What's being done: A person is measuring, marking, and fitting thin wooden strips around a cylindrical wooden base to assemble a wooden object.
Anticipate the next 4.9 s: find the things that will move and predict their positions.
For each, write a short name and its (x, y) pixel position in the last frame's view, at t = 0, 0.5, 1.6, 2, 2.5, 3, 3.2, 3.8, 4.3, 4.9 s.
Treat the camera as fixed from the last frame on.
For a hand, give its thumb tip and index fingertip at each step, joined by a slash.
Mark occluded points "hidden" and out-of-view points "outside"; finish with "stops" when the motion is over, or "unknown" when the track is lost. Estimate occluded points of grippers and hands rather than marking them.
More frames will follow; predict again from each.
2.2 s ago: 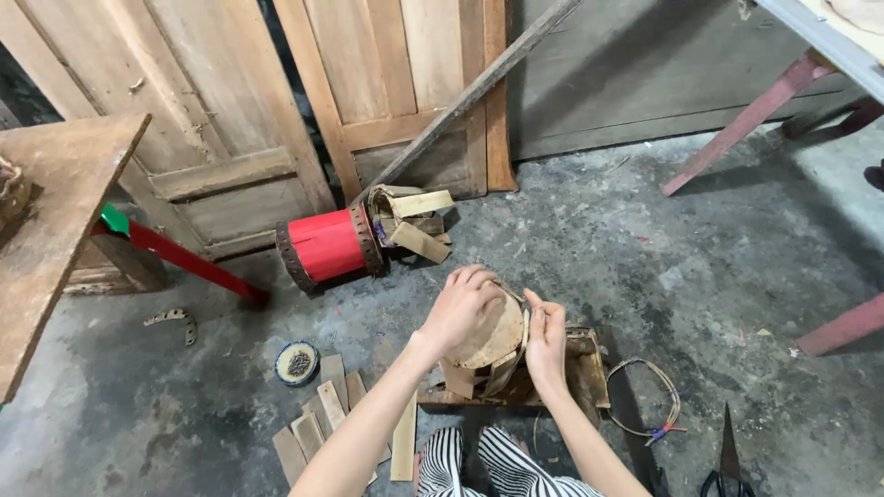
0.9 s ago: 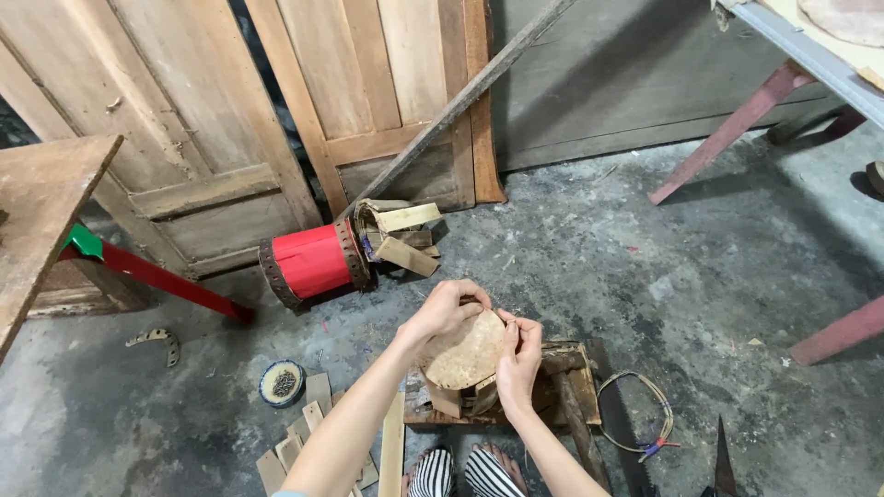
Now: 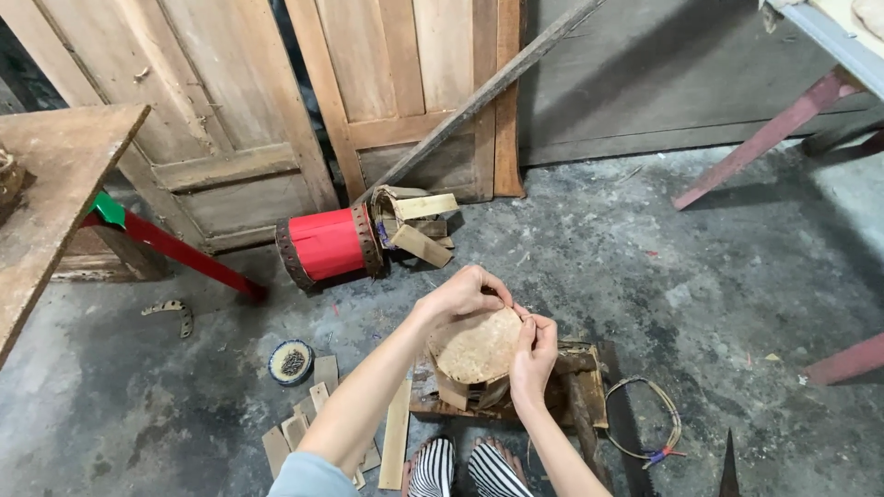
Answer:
left hand: (497, 308)/(507, 306) (497, 308)/(506, 297) (503, 311)/(507, 304) (504, 311)/(508, 303) (504, 312)/(508, 303) (506, 310)/(508, 303) (505, 306)/(508, 302) (504, 307)/(508, 301) (500, 282)/(508, 275) (444, 317)/(451, 293)

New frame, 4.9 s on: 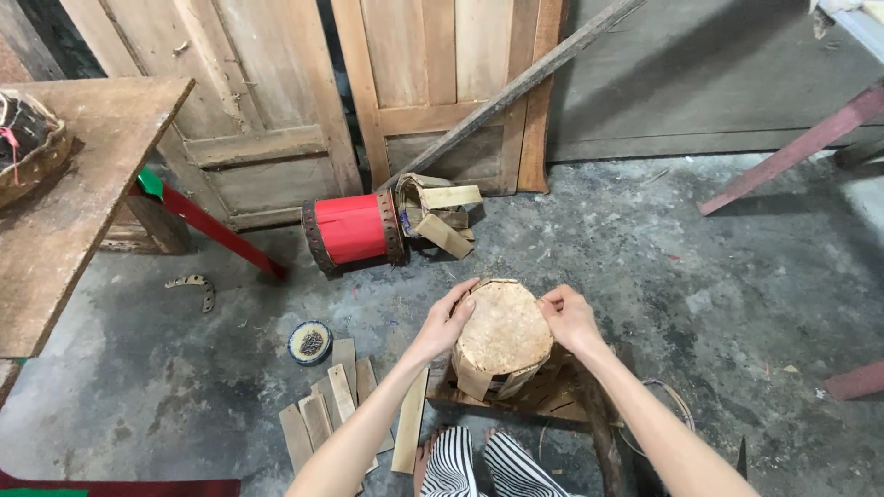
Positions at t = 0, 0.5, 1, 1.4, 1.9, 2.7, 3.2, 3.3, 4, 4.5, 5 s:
left hand: (472, 302)/(479, 279) (476, 271)/(487, 262) (495, 269)/(515, 277) (495, 269)/(513, 277) (500, 288)/(503, 279) (500, 287)/(500, 281) (497, 285)/(498, 282) (499, 284)/(503, 280) (502, 287)/(512, 274) (504, 286)/(513, 276) (476, 257)/(487, 249)
right hand: (544, 305)/(543, 302) (559, 328)/(560, 317) (558, 327)/(556, 319) (558, 327)/(555, 317) (553, 323)/(551, 321) (552, 324)/(550, 323) (550, 327)/(549, 326) (551, 326)/(550, 325) (549, 327)/(548, 323) (535, 294)/(531, 291) (535, 294)/(530, 293)

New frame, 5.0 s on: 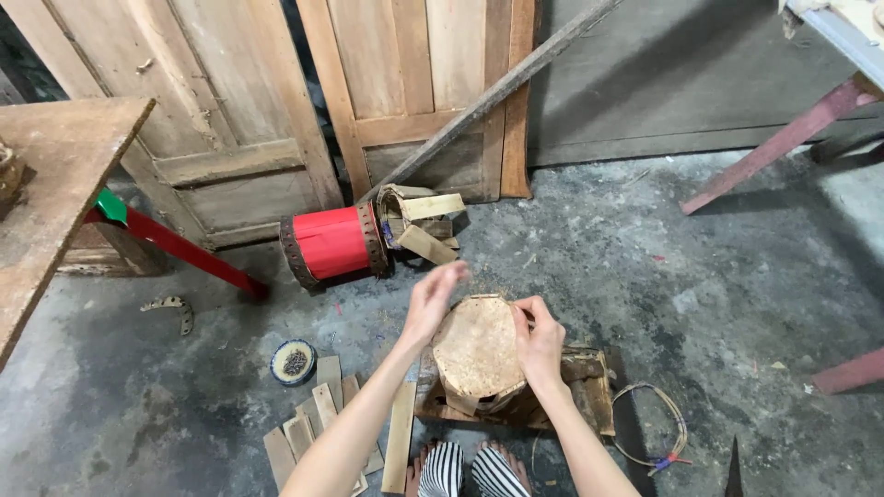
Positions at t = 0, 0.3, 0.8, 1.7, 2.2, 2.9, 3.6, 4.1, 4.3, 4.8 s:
left hand: (454, 275)/(465, 265) (442, 347)/(427, 325) (438, 318)/(449, 299) (438, 318)/(453, 298) (453, 320)/(454, 296) (437, 315)/(453, 297) (440, 312)/(457, 298) (434, 308)/(455, 293) (433, 313)/(452, 293) (457, 315)/(465, 292)
right hand: (517, 309)/(512, 308) (518, 312)/(518, 308) (533, 323)/(531, 321) (540, 306)/(536, 306) (538, 308)/(534, 309) stops

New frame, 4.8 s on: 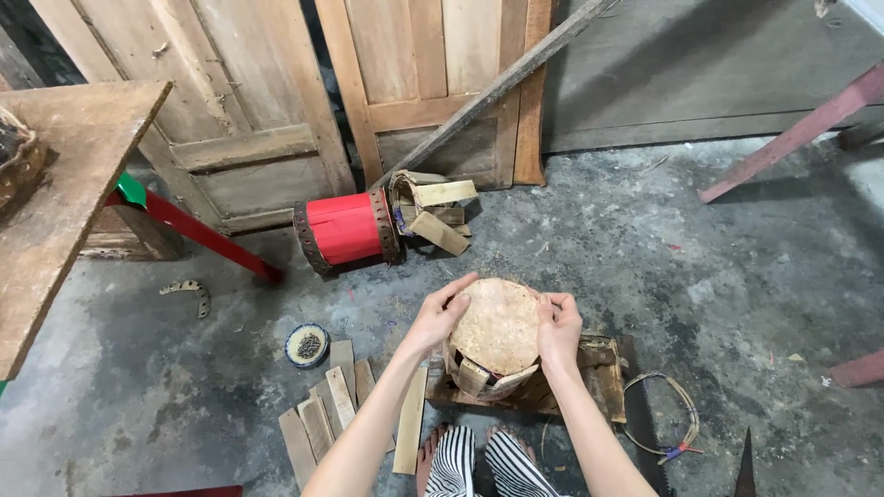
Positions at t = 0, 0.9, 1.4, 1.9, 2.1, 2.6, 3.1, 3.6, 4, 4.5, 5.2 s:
left hand: (468, 298)/(476, 276) (471, 301)/(483, 279) (528, 326)/(511, 280) (534, 325)/(513, 283) (532, 319)/(513, 283) (527, 309)/(517, 290) (527, 306)/(531, 297) (514, 289)/(522, 284) (517, 288)/(522, 283) (527, 298)/(527, 291) (529, 303)/(529, 296)
right hand: (544, 294)/(542, 296) (541, 297)/(540, 298) (542, 300)/(540, 299) (549, 301)/(543, 301) (550, 303)/(545, 302) (549, 304)/(544, 303) (550, 303)/(544, 302) (550, 302)/(544, 301) (551, 301)/(546, 301) (558, 325)/(552, 323) (552, 333)/(546, 332)

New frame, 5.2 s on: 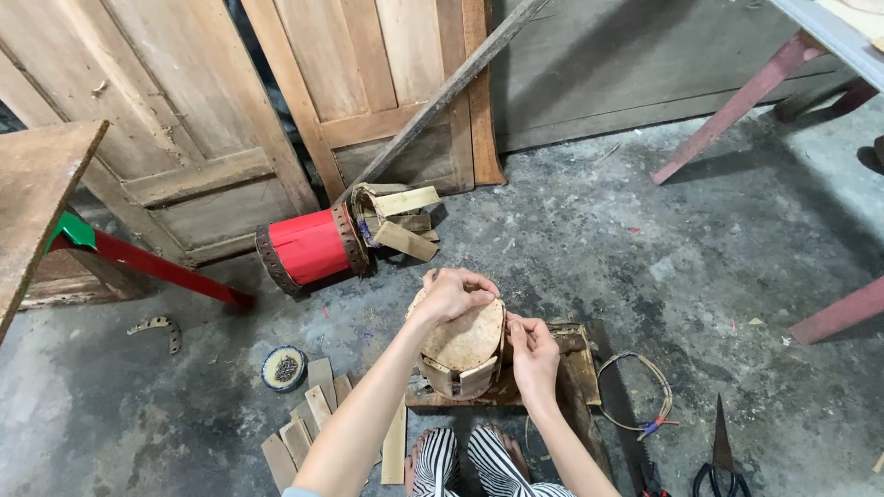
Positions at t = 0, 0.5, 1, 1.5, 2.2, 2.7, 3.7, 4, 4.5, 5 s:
left hand: (494, 298)/(494, 292) (495, 303)/(497, 284) (495, 305)/(496, 294) (488, 297)/(494, 293) (462, 274)/(467, 261) (495, 307)/(496, 290) stops
right hand: (516, 324)/(511, 324) (517, 324)/(512, 323) (514, 317)/(506, 315) (501, 318)/(499, 316) (503, 317)/(498, 313) (515, 308)/(504, 305) (509, 324)/(511, 312) (512, 319)/(509, 312) (516, 302)/(509, 301) (517, 302)/(505, 288)

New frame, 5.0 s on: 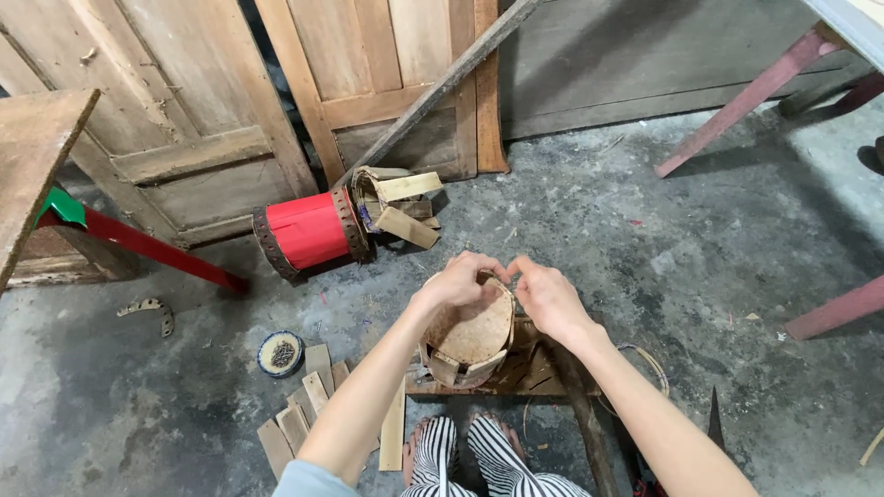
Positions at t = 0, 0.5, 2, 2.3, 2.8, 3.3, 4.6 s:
left hand: (496, 298)/(502, 288) (483, 284)/(489, 277) (494, 291)/(498, 287) (494, 294)/(498, 286) (497, 296)/(498, 284) (500, 299)/(499, 293) (510, 302)/(504, 296)
right hand: (523, 297)/(511, 281) (532, 308)/(521, 297) (520, 299)/(515, 274) (521, 292)/(506, 258) (509, 282)/(492, 266) (510, 279)/(492, 252) (511, 294)/(514, 296)

